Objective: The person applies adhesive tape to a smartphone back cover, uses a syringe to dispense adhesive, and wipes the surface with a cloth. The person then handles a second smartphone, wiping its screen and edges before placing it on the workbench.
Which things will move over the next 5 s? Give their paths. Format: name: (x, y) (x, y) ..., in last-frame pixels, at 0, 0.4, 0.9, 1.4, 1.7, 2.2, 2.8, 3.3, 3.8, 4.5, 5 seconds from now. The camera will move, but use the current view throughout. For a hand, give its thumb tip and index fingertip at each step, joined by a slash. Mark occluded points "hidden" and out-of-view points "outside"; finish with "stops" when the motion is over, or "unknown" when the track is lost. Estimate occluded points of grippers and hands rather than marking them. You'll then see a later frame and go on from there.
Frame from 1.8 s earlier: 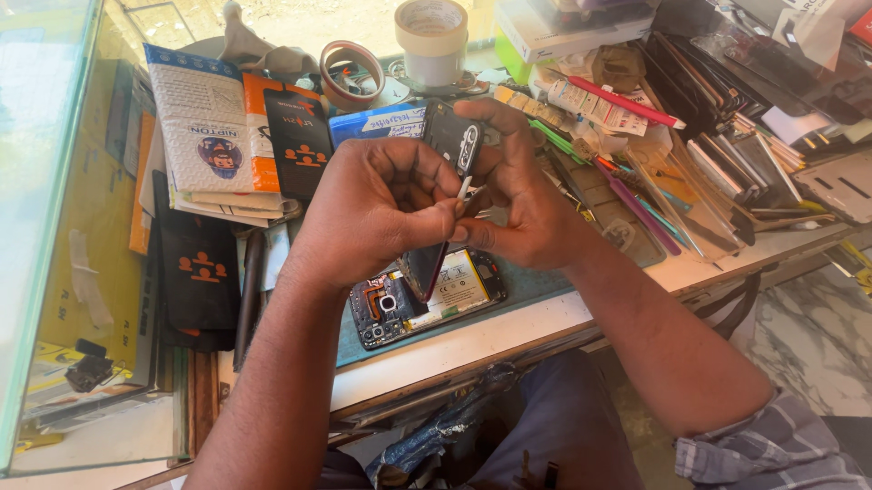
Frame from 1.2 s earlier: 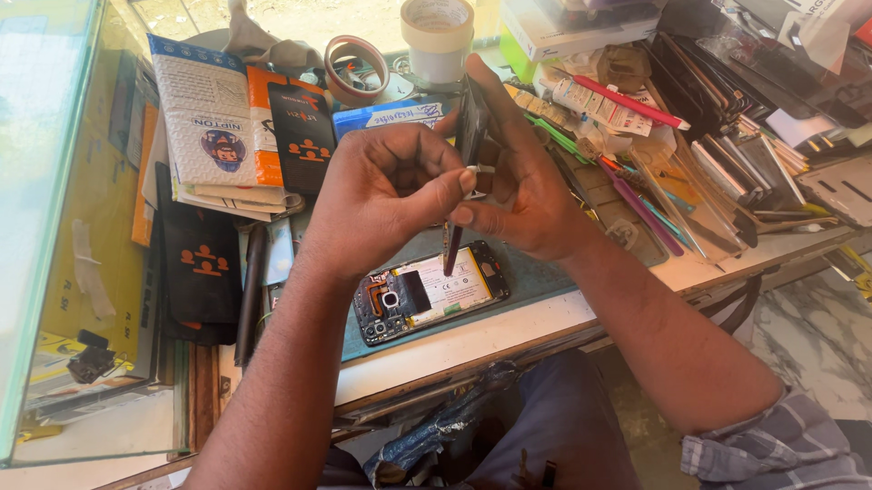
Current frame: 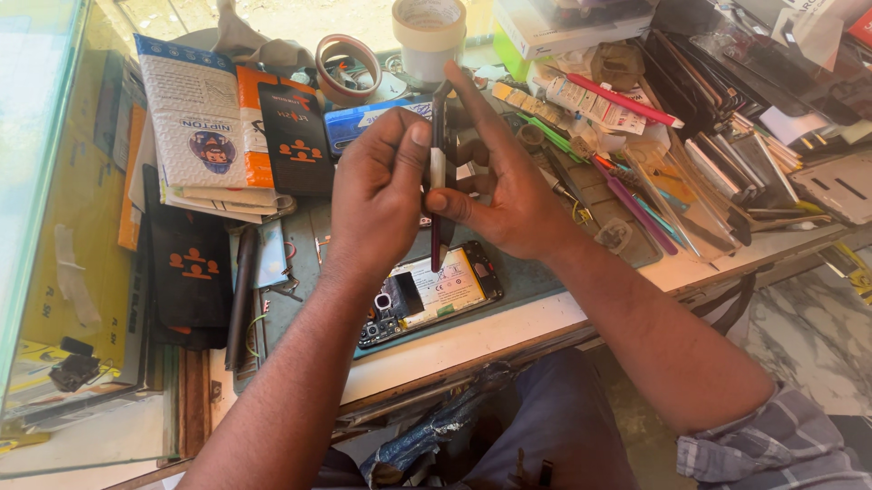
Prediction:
black and maroon phone back cover: (440, 177) (443, 179) (461, 174) (473, 163) (480, 170) (465, 159) (468, 147) (452, 169) (472, 189) (443, 200) (444, 210)
small strip of white tape: (437, 167) (443, 168) (469, 143) (461, 153) (468, 166) (448, 148) (436, 132) (443, 127) (463, 136) (446, 146) (436, 151)
left hand: (426, 119)/(436, 147) (447, 143)/(442, 152) (460, 165)/(467, 129) (459, 163)/(455, 155) (464, 178)/(463, 171) (449, 151)/(443, 144) (431, 137)/(426, 124) (447, 144)/(422, 118) (414, 122)/(385, 59) (400, 147)/(396, 127) (420, 160)/(417, 147)
right hand: (430, 213)/(460, 72) (436, 206)/(472, 60) (466, 195)/(493, 61) (446, 210)/(515, 44) (468, 197)/(488, 71) (466, 166)/(496, 49) (471, 145)/(520, 43) (467, 177)/(454, 134) (505, 141)/(429, 151) (460, 162)/(442, 152) (454, 175)/(451, 167)

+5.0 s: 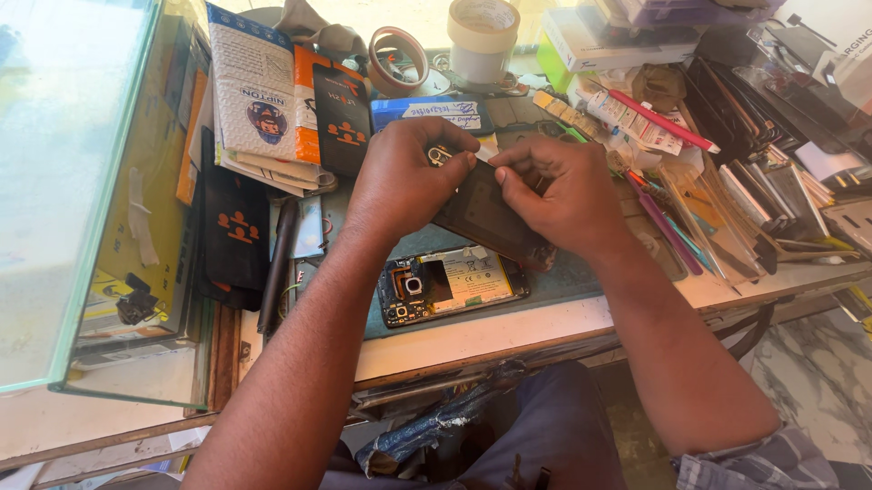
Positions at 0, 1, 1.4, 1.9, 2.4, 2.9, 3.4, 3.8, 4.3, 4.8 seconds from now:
black and maroon phone back cover: (485, 208) (488, 205) (485, 208) (483, 207) (483, 209) (479, 208) (475, 194) (470, 181) (482, 141) (532, 140)
left hand: (469, 157)/(466, 145) (470, 157)/(463, 150) (465, 158)/(464, 149) (465, 159)/(466, 149) (467, 161)/(465, 151) (467, 160)/(465, 149) (451, 139)/(448, 131) (433, 120)/(429, 111) (331, 66)/(386, 83) (403, 124)/(389, 122)
right hand: (499, 176)/(496, 168) (501, 167)/(499, 165) (496, 174)/(493, 166) (497, 168)/(491, 168) (501, 166)/(495, 168) (494, 172)/(493, 172) (504, 180)/(482, 177) (556, 135)/(466, 180) (578, 160)/(504, 152) (607, 167)/(550, 136)

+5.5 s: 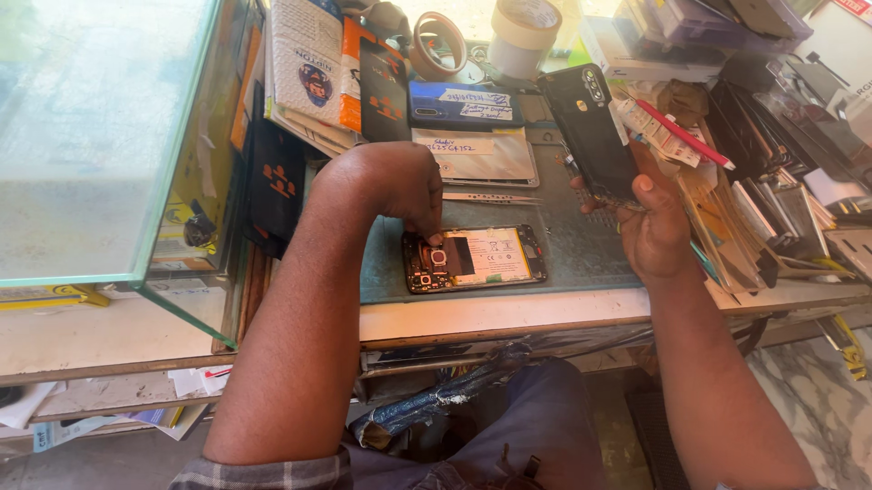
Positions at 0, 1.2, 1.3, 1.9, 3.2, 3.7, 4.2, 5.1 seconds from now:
black and maroon phone back cover: (590, 133) (609, 126) (606, 141) (543, 126) (504, 147) hidden hidden (523, 126)
left hand: (428, 247)/(426, 228) (446, 151)/(429, 143) (447, 152)/(431, 140) (438, 162)/(419, 149) (472, 158)/(452, 147) unknown
right hand: (645, 176)/(600, 135) (642, 157)/(606, 141) (631, 154)/(612, 140) (560, 156)/(574, 107) (427, 141)/(430, 112) unknown

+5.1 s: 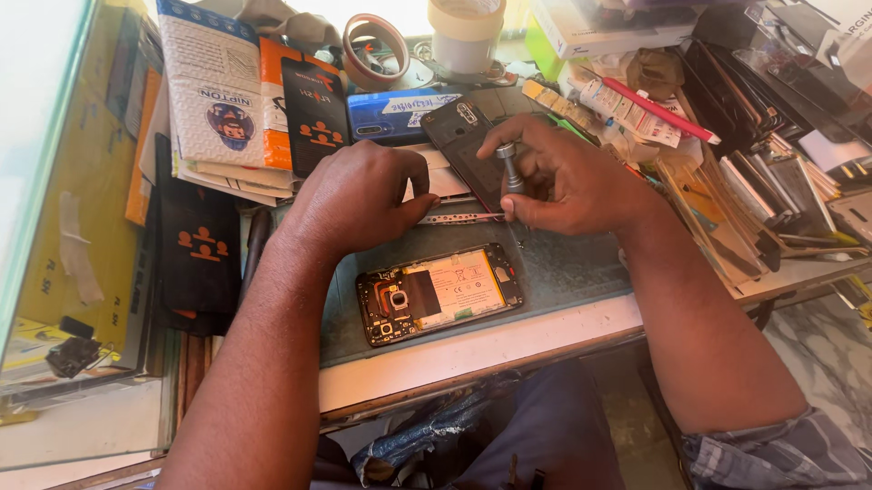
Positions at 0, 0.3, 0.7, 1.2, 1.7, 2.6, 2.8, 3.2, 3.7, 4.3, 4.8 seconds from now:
grey precision screwdriver: (511, 171) (520, 177) (536, 205) (529, 215) (501, 192) (520, 148) (538, 152) (528, 152) (526, 153) (525, 143) (545, 224)
left hand: (429, 202)/(412, 193) (431, 208)/(414, 198) (429, 204)/(413, 195) (385, 159)/(367, 157) (464, 201)/(462, 183) (440, 199)/(437, 195) (440, 203)/(436, 196) (447, 205)/(451, 200) (456, 200)/(453, 201) (450, 205)/(458, 200) (452, 250)/(429, 211)
right hand: (511, 204)/(489, 152) (524, 197)/(494, 172) (524, 229)/(514, 222) (528, 244)/(535, 231) (481, 211)/(484, 187) (496, 157)/(480, 154) (532, 150)/(500, 155) (538, 144)/(507, 152) (533, 151)/(510, 144) (511, 168)/(536, 81) (525, 245)/(532, 180)

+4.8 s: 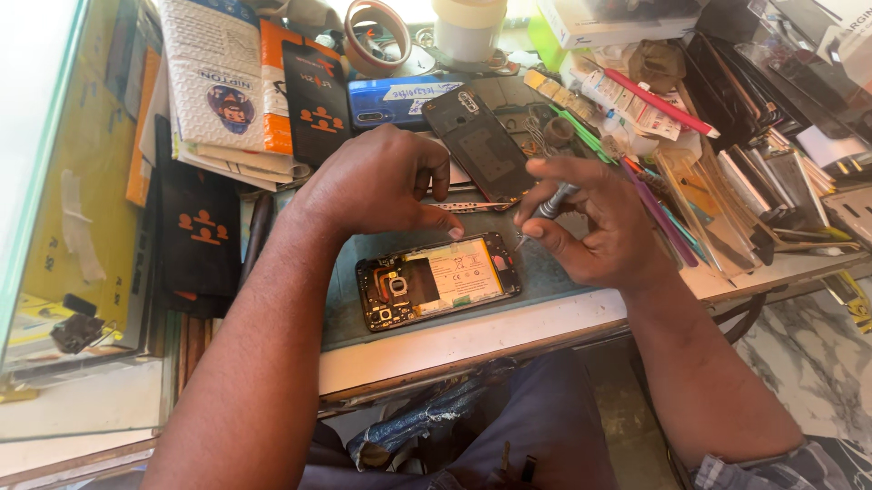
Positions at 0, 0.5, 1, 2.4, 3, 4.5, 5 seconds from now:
grey precision screwdriver: (548, 208) (539, 223) (535, 230) (552, 235) (550, 233) (549, 230) (586, 149)
left hand: (453, 233)/(430, 194) (449, 252)/(426, 206) (446, 254)/(423, 209) (451, 216)/(419, 193) (417, 146)/(383, 144) (424, 169)/(397, 158) (424, 156)/(402, 149)
right hand: (527, 229)/(537, 163) (516, 245)/(520, 191) (534, 252)/(523, 198) (539, 260)/(529, 208) (541, 260)/(530, 206) (530, 254)/(531, 199) (568, 168)/(554, 122)

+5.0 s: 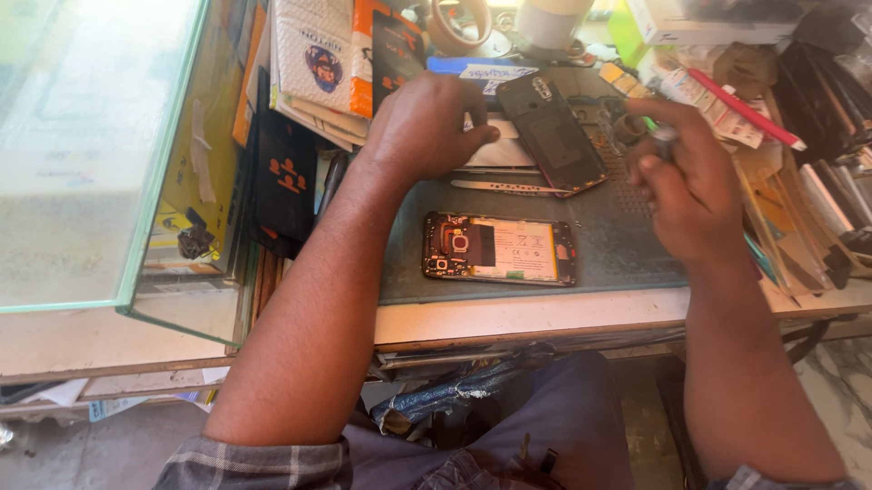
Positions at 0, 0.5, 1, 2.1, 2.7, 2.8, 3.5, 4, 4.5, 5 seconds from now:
black and maroon phone back cover: (550, 132) (549, 128) (562, 82) (483, 32) (481, 29) (481, 26) (504, 48) (526, 76) (524, 76) (493, 221)
grey precision screwdriver: (661, 143) (595, 114) (636, 75) hidden hidden hidden (601, 148) hidden hidden hidden
left hand: (492, 136)/(471, 127) (487, 135)/(468, 122) (491, 101)/(465, 69) (413, 0)/(419, 6) outside outside (429, 8)/(433, 12) (457, 29)/(464, 30) (443, 17)/(462, 15) outside/(434, 25)
right hand: (638, 161)/(630, 113) (573, 138)/(599, 115) (599, 84)/(617, 81) (565, 155)/(566, 144) (567, 174)/(569, 169) (563, 168)/(563, 164) (623, 69)/(627, 103) (627, 31)/(529, 77) (582, 73)/(504, 91) (526, 267)/(482, 175)

